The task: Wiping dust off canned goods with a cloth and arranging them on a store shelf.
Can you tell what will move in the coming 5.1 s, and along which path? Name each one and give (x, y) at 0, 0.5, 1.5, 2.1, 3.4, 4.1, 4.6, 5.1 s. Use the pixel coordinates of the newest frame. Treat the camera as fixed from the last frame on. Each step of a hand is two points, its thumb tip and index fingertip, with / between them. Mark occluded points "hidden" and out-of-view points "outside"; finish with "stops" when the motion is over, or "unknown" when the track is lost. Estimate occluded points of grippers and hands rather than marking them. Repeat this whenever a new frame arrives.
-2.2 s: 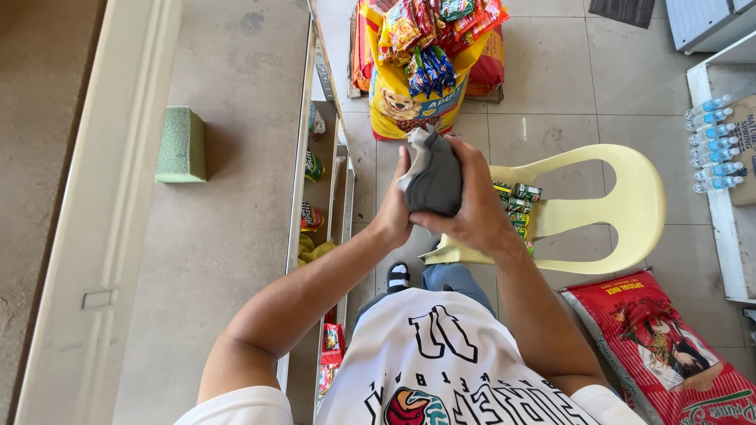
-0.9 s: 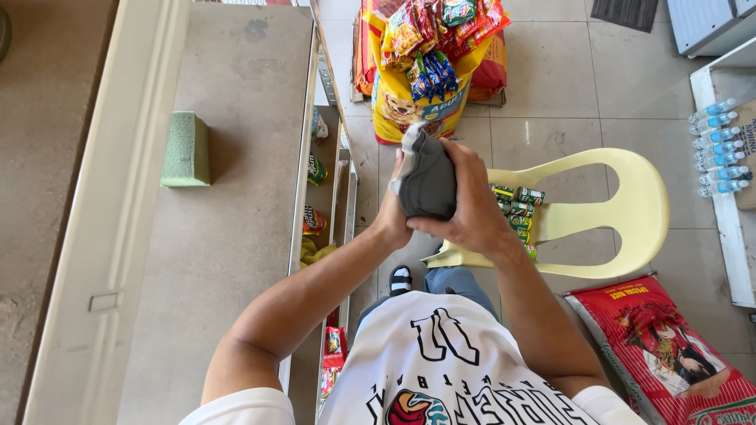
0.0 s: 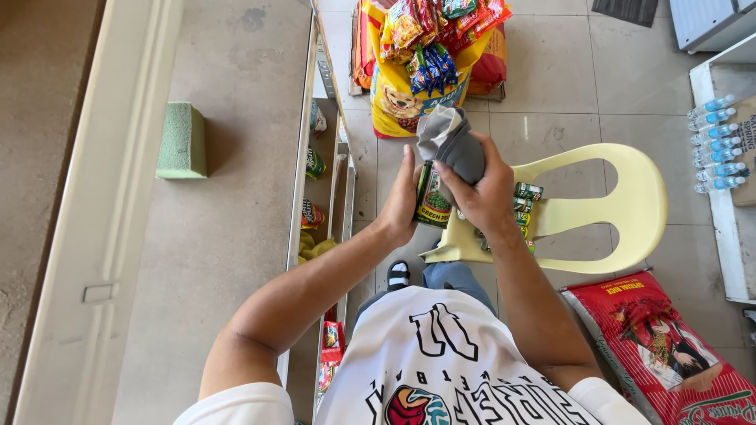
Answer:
gray cloth: (451, 143) (434, 164) (451, 155) (442, 176) (464, 185) (456, 186) stops
can of green peas: (433, 196) (420, 215) (429, 199) (425, 218) hidden (429, 225) (435, 229) (436, 223)
left hand: (406, 147)/(444, 164) (400, 147)/(436, 156) (402, 144)/(442, 160) (408, 144)/(445, 153) (446, 166)/(453, 173) (426, 165)/(445, 171) (436, 178)/(438, 175) (434, 171)/(442, 174)
right hand: (435, 167)/(458, 137) (415, 210)/(448, 138) (427, 195)/(462, 137) (422, 218)/(452, 143) (433, 238)/(477, 147) (436, 232)/(463, 159) (431, 224)/(461, 156) (427, 235)/(463, 150)

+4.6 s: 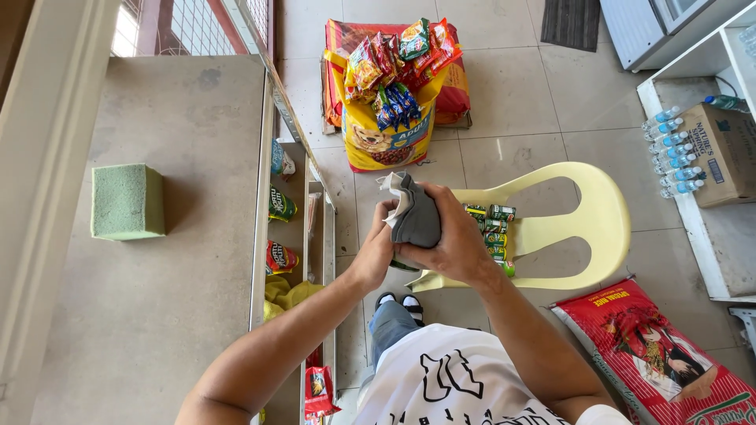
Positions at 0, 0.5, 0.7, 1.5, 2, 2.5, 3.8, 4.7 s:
gray cloth: (413, 213) (408, 215) (415, 211) (416, 209) (418, 200) (414, 204) (404, 215) (427, 224)
can of green peas: (402, 257) (400, 251) (400, 249) (400, 248) (402, 243) (398, 242) (388, 218) (400, 245)
left hand: (396, 207)/(400, 204) (391, 202)/(400, 203) (392, 203)/(403, 205) (388, 201)/(400, 207) (391, 197)/(406, 207) (383, 194)/(401, 204) (376, 194)/(400, 196) (389, 201)/(412, 202)
right hand: (393, 254)/(414, 186) (390, 265)/(414, 181) (399, 241)/(414, 187) (398, 241)/(416, 190) (411, 223)/(422, 192) (395, 240)/(416, 187) (385, 268)/(411, 186) (405, 242)/(417, 206)

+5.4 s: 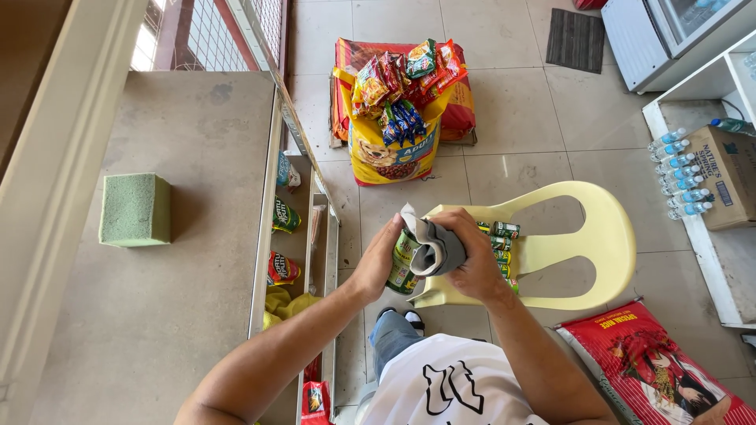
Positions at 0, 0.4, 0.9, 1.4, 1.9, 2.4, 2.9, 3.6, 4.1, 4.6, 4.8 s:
gray cloth: (435, 244) (433, 246) (435, 225) (436, 237) (435, 233) (434, 241) (433, 243) (432, 246) stops
left hand: (395, 217)/(416, 220) (389, 212)/(414, 226) (394, 208)/(422, 228) (394, 217)/(420, 229) (394, 212)/(420, 226) (399, 216)/(423, 226) (418, 215)/(409, 216) (403, 220)/(419, 225) (407, 223)/(423, 233) (398, 215)/(419, 222) (389, 213)/(416, 229)
right hand: (418, 249)/(424, 226) (417, 255)/(423, 224) (424, 242)/(432, 219) (415, 260)/(425, 222) (414, 254)/(428, 221) (415, 264)/(426, 229) (412, 271)/(420, 227) (420, 254)/(427, 228) (427, 254)/(431, 235) (410, 262)/(423, 229) (412, 263)/(426, 233)

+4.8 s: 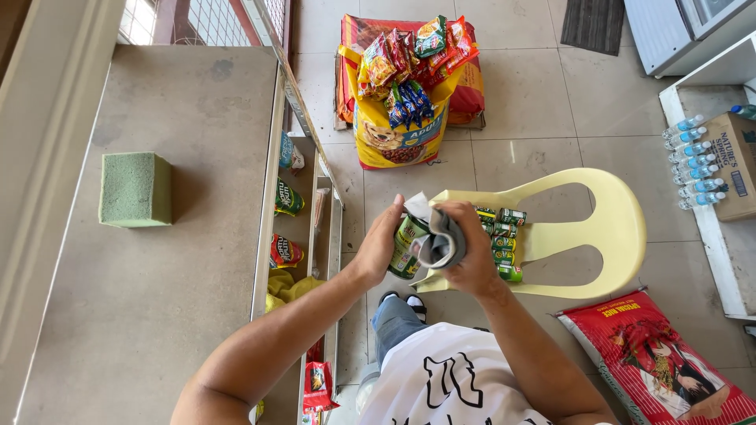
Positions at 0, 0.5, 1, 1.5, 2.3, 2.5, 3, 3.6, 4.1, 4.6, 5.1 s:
gray cloth: (438, 237) (445, 233) (440, 226) (436, 202) (471, 238) (481, 275) (463, 240) (414, 295) (422, 234) (439, 247) (431, 224)
can of green peas: (406, 247) (409, 252) (403, 239) (416, 231) (469, 277) (466, 291) (456, 286) (400, 290) (418, 266) (426, 248) (428, 249)
left hand: (394, 198)/(421, 214) (400, 205)/(425, 223) (381, 186)/(420, 212) (393, 181)/(423, 194) (423, 254)/(457, 247) (421, 264)/(460, 247) (414, 260)/(455, 251) (366, 257)/(409, 248) (380, 242)/(423, 243) (392, 220)/(430, 221) (383, 218)/(426, 219)
right hand: (416, 249)/(432, 219) (427, 242)/(438, 223) (423, 229)/(433, 212) (408, 227)/(427, 188) (469, 290)/(464, 244) (473, 326)/(448, 251) (451, 273)/(462, 242) (405, 345)/(399, 261) (409, 260)/(419, 237) (422, 294)/(424, 233) (414, 258)/(418, 213)

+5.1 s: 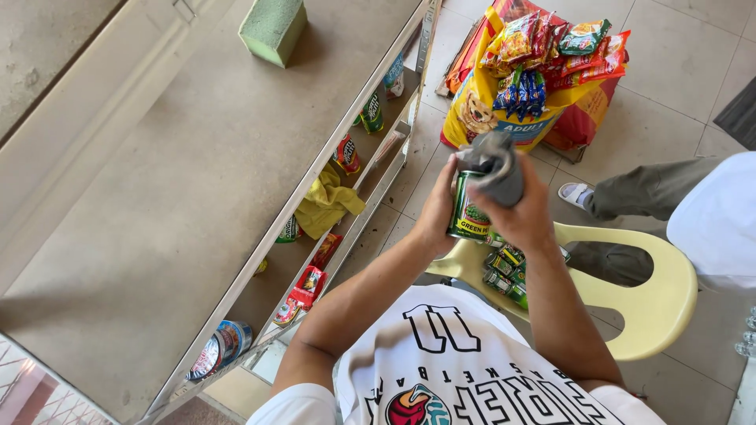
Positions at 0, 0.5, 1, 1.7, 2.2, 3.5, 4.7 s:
gray cloth: (495, 170) (496, 163) (490, 177) (480, 190) (500, 160) (504, 162) (441, 155)
can of green peas: (470, 208) (469, 200) (469, 197) (457, 192) (468, 201) (468, 196) (417, 170)
left hand: (448, 154)/(484, 181) (450, 152)/(486, 177) (451, 149)/(487, 168) (446, 136)/(481, 158) (449, 138)/(486, 170) (470, 131)/(484, 166) (439, 138)/(446, 152)
right hand: (461, 193)/(488, 157) (464, 195)/(495, 147) (452, 214)/(486, 147) (461, 234)/(487, 142) (467, 187)/(495, 158) (472, 179)/(505, 155) (401, 190)/(459, 119)

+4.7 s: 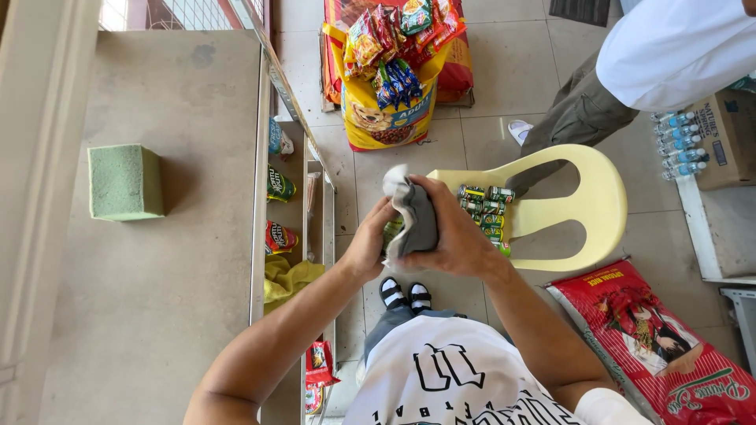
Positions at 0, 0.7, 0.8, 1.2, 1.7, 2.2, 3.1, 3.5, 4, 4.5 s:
gray cloth: (411, 216) (420, 207) (427, 197) (441, 179) (416, 209) (442, 184) (420, 201) (430, 192) (431, 192) (427, 196)
can of green peas: (392, 233) (404, 211) (405, 231) (410, 221) (411, 222) (412, 223) (403, 211) (408, 224) (408, 214) (406, 221)
left hand: (396, 196)/(406, 200) (407, 188)/(412, 195) (407, 187)/(409, 188) (396, 187)/(422, 200) (404, 194)/(410, 191) (399, 184)/(425, 195) (393, 174)/(417, 187) (391, 169)/(421, 190) (390, 176)/(417, 193) (389, 176)/(414, 190)
right hand: (395, 267)/(407, 175) (398, 256)/(427, 169) (409, 224)/(431, 180) (422, 199)/(445, 171) (401, 260)/(423, 171) (423, 197)/(441, 176) (391, 254)/(423, 165) (409, 214)/(426, 178) (396, 230)/(427, 166) (395, 220)/(420, 169)

